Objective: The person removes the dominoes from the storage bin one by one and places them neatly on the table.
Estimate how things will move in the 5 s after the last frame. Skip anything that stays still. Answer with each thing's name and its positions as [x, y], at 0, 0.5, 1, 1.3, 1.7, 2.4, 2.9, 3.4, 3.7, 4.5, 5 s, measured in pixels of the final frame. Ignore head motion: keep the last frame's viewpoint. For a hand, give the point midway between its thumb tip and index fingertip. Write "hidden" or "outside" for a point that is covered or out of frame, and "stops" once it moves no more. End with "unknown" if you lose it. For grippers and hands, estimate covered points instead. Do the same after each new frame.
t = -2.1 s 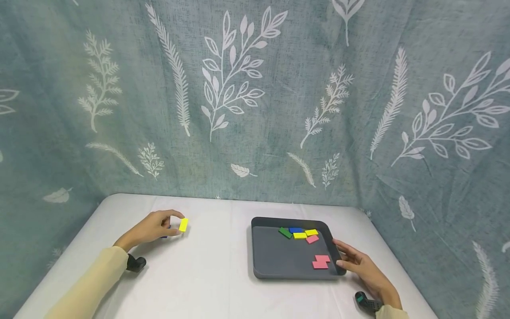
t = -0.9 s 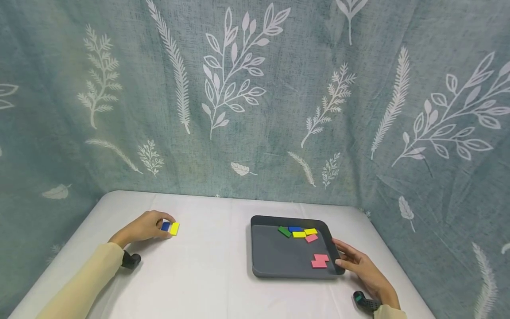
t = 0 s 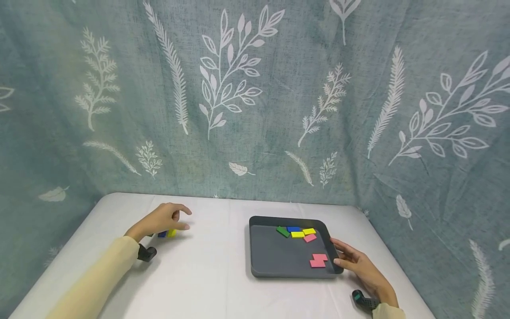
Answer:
left hand: [199, 218] [230, 214] [256, 211] [269, 210] [286, 212] [309, 224] [305, 230] [301, 233] [300, 237] [306, 238] [307, 240]

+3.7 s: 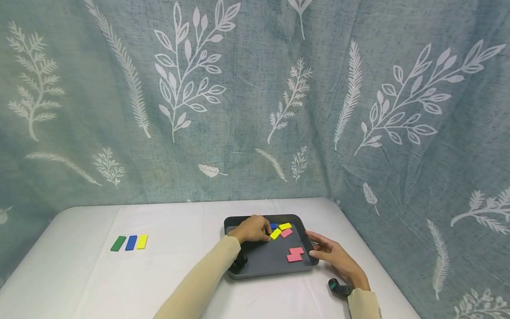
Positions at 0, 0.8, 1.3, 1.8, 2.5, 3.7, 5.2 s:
yellow domino: [275, 234] [277, 236] [278, 238] [276, 236] [268, 225] [241, 217] [202, 221]
left hand: [276, 234] [282, 234] [283, 236] [281, 233] [272, 223] [246, 216] [209, 220]

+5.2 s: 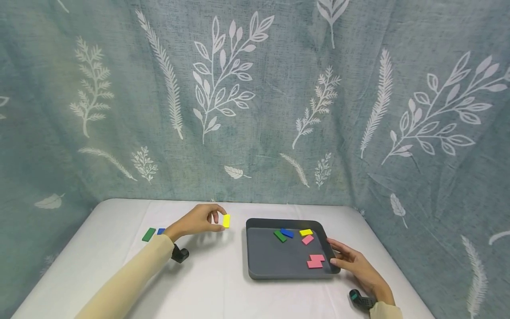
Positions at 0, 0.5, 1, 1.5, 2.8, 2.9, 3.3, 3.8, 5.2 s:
yellow domino: [226, 221] [210, 224] [197, 226] [184, 231] [180, 234] stops
left hand: [233, 220] [217, 222] [205, 225] [192, 229] [188, 232] [189, 232] [196, 216] [228, 214] [296, 223]

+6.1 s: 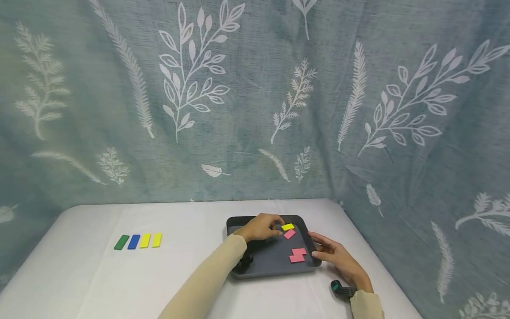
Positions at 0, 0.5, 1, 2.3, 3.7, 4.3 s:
pink domino: [289, 234] [289, 234] [289, 234] [291, 243] [289, 239] [279, 230]
left hand: [288, 227] [291, 230] [295, 231] [290, 243] [293, 236] [283, 229]

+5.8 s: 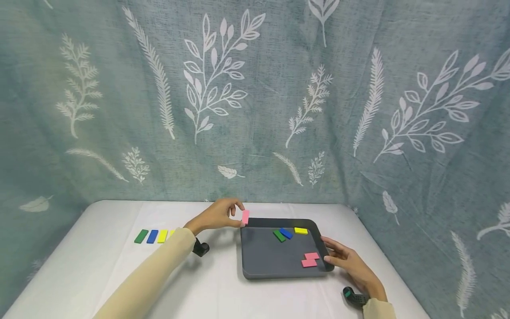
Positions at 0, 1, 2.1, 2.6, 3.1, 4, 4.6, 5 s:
pink domino: [245, 216] [211, 224] [186, 233] stops
left hand: [251, 217] [217, 223] [193, 231] [191, 233] [194, 230] [253, 216] [271, 218] [280, 222]

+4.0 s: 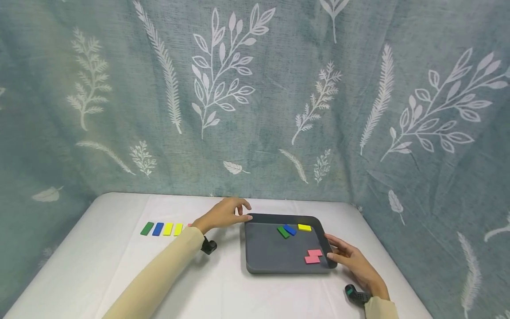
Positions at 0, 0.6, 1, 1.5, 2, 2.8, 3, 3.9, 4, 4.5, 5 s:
left hand: [258, 212] [275, 215] [284, 218] [289, 217] [289, 226] [290, 231] [291, 231] [290, 230] [290, 231] [289, 231] [292, 224]

